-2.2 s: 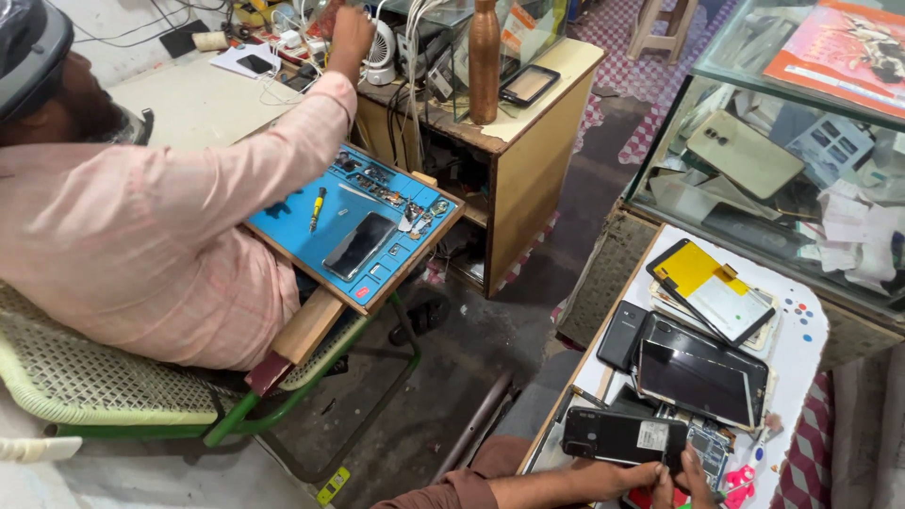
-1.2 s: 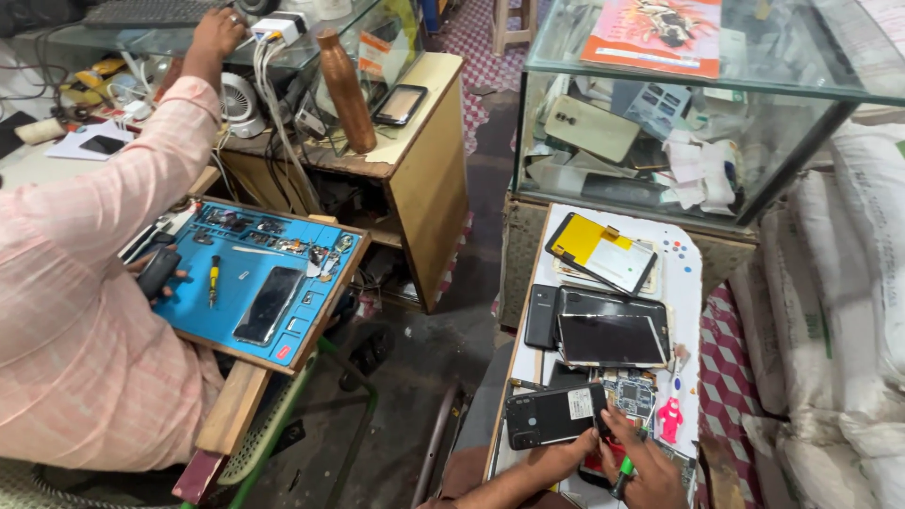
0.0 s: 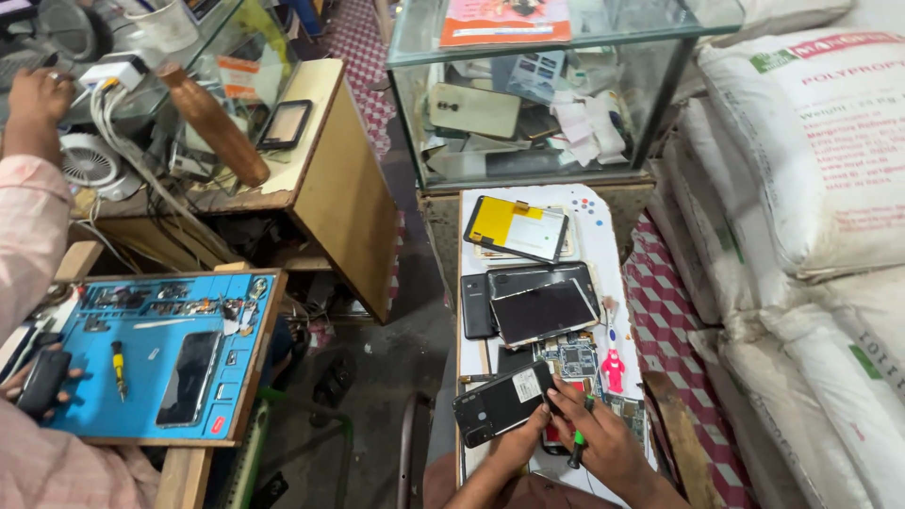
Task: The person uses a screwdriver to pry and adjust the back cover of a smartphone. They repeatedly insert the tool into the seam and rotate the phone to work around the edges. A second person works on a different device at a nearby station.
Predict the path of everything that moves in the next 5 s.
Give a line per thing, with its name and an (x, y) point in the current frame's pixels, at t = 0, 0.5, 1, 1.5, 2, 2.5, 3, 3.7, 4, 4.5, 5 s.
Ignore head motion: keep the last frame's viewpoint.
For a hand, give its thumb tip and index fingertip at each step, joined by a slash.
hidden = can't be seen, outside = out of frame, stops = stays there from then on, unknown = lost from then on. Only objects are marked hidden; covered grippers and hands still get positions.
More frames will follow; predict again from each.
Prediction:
black smartphone with white label: (505, 403) (505, 401) (499, 396) (506, 382) (510, 385) stops
green and black screwdriver: (580, 436) (574, 433) (567, 425) (575, 407) (578, 427) (583, 425) (584, 430) (586, 425) (589, 426) (597, 433) (595, 436)
right hand: (554, 424)/(551, 389) (564, 426)/(552, 383) (562, 416)/(548, 381) (573, 417)/(542, 384) (574, 415)/(549, 391) (571, 423)/(550, 398) (566, 435)/(550, 407) (563, 425)/(546, 399) (567, 425)/(548, 402) (561, 431)/(554, 405) (560, 433)/(550, 414)

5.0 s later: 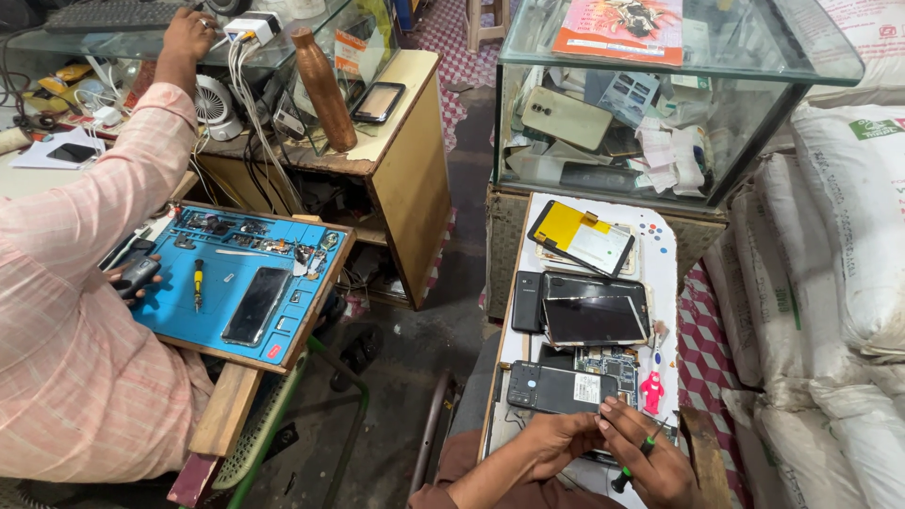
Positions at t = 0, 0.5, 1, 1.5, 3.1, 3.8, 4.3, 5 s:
black smartphone with white label: (561, 390) (553, 395) (549, 400) (531, 373) (541, 389) (541, 379) stops
green and black screwdriver: (645, 450) (630, 462) (623, 467) (669, 460) hidden (676, 469) (636, 466) (631, 468)
left hand: (596, 413)/(608, 415) (591, 424)/(599, 416) (584, 428)/(591, 413) (567, 391)/(586, 390) (567, 415)/(573, 406) (570, 401)/(578, 403) (573, 401)/(585, 403) (575, 401)/(587, 405)
right hand: (608, 439)/(602, 418) (598, 447)/(595, 425) (601, 458)/(588, 432) (676, 477)/(647, 418) outside (694, 467)/(650, 426) (617, 457)/(611, 431) (615, 456)/(610, 427)

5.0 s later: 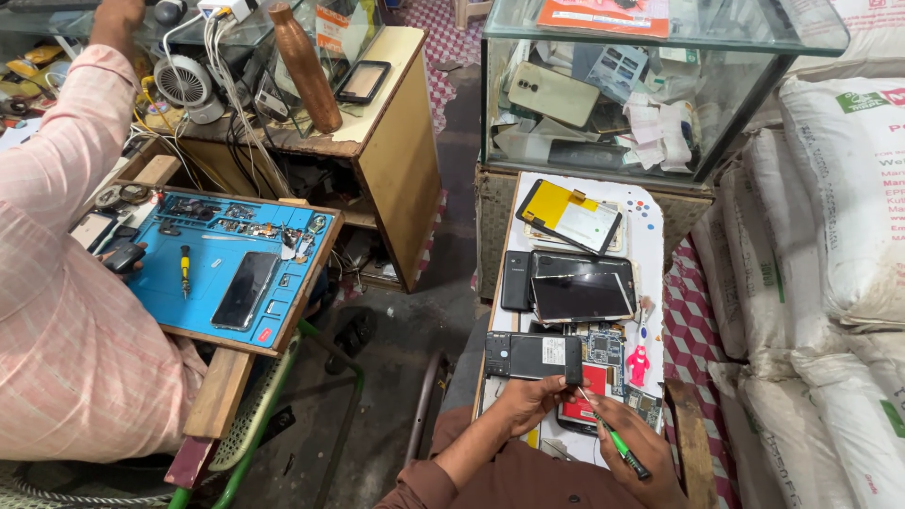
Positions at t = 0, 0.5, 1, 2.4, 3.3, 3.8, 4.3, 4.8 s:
green and black screwdriver: (617, 440) (616, 439) (614, 441) (604, 439) (599, 434) stops

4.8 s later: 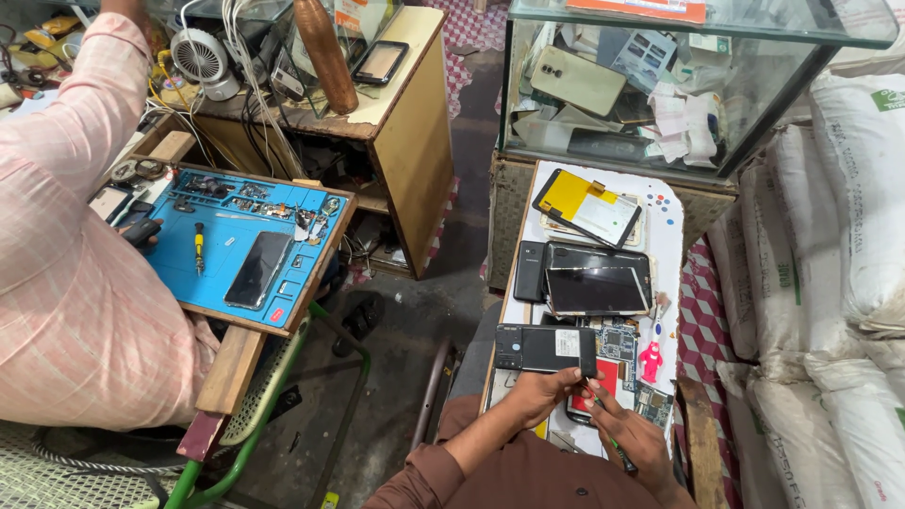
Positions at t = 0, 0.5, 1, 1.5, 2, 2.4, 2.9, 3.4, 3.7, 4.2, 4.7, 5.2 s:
black smartphone with white label: (544, 349) (545, 349) (546, 351) (540, 339) (534, 328) (539, 335) (543, 336) (539, 335) (539, 336) (555, 346) (555, 350) (553, 354)
green and black screwdriver: (609, 428) (608, 425) (605, 399) (593, 368) (577, 381) (578, 383) (590, 383) (590, 382) (588, 384) (610, 405) (609, 406) hidden
left hand: (576, 369)/(587, 371) (576, 369)/(587, 367) (584, 360)/(602, 355) (583, 342)/(600, 334) (574, 330)/(587, 322) (576, 338)/(592, 337) (580, 339)/(599, 338) (576, 336)/(597, 337) (578, 333)/(597, 334) (591, 359)/(594, 372) (589, 370)/(595, 384) (591, 373)/(603, 379)
right hand: (595, 422)/(593, 398) (597, 419)/(588, 392) (603, 408)/(592, 377) (592, 386)/(589, 354) (573, 398)/(578, 347) (583, 387)/(583, 356) (573, 388)/(589, 354) (570, 397)/(581, 353) (571, 398)/(581, 350) (610, 375)/(613, 356) (606, 385)/(616, 359) (600, 391)/(605, 358)

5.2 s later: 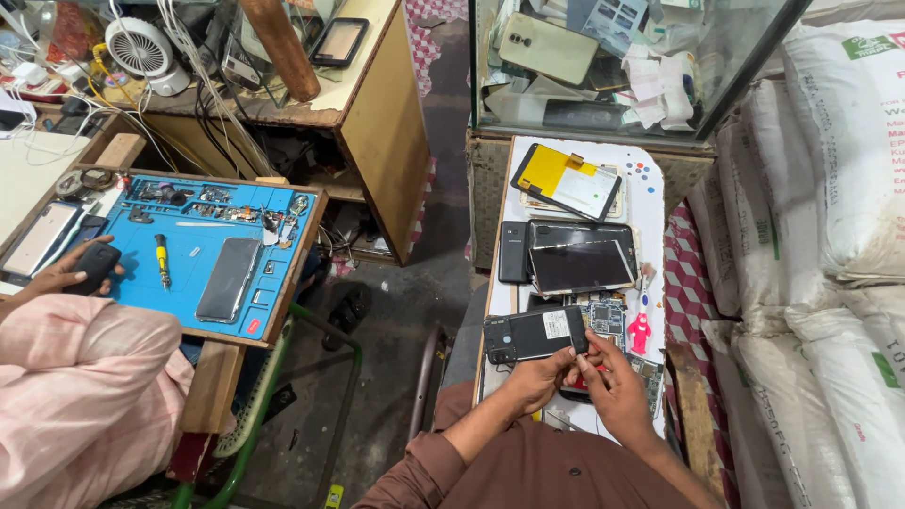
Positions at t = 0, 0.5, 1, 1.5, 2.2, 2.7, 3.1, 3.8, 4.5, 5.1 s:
black smartphone with white label: (534, 334) (528, 336) (523, 333) (531, 342) (534, 343) (535, 345) (535, 341) (526, 327) (546, 314) (543, 321)
green and black screwdriver: hidden hidden hidden hidden hidden (591, 359) (599, 366) (598, 376) stops
left hand: (573, 348)/(586, 353) (567, 345)/(580, 343) (558, 343)/(576, 330) (572, 349)/(578, 362) (573, 353)/(580, 362) (576, 351)/(586, 365) (575, 349)/(584, 367) (568, 341)/(573, 344) (590, 323)/(599, 307) (583, 326)/(602, 321)
right hand: (583, 366)/(586, 333) (581, 369)/(581, 331) (576, 369)/(577, 328) (581, 365)/(588, 330) (585, 368)/(592, 334) (584, 364)/(588, 330) (587, 366)/(589, 333) (583, 368)/(586, 329) (610, 348)/(620, 308) (602, 339)/(608, 315)

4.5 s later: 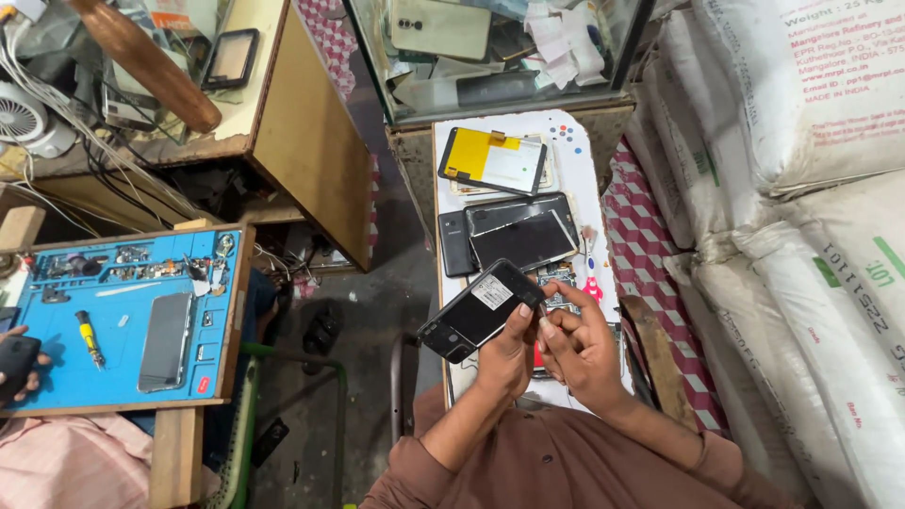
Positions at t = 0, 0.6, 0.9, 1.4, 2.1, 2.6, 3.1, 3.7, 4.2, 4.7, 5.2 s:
left hand: (524, 308)/(532, 289) (523, 310)/(543, 300) (523, 314)/(540, 308) (508, 315)/(531, 306) (520, 317)/(528, 302) (515, 325)/(491, 287) (518, 323)/(533, 317) stops
right hand: (546, 329)/(550, 286) (540, 321)/(544, 294) (538, 322)/(539, 293) (529, 347)/(523, 329) (540, 334)/(526, 341) (544, 333)/(530, 347) stops

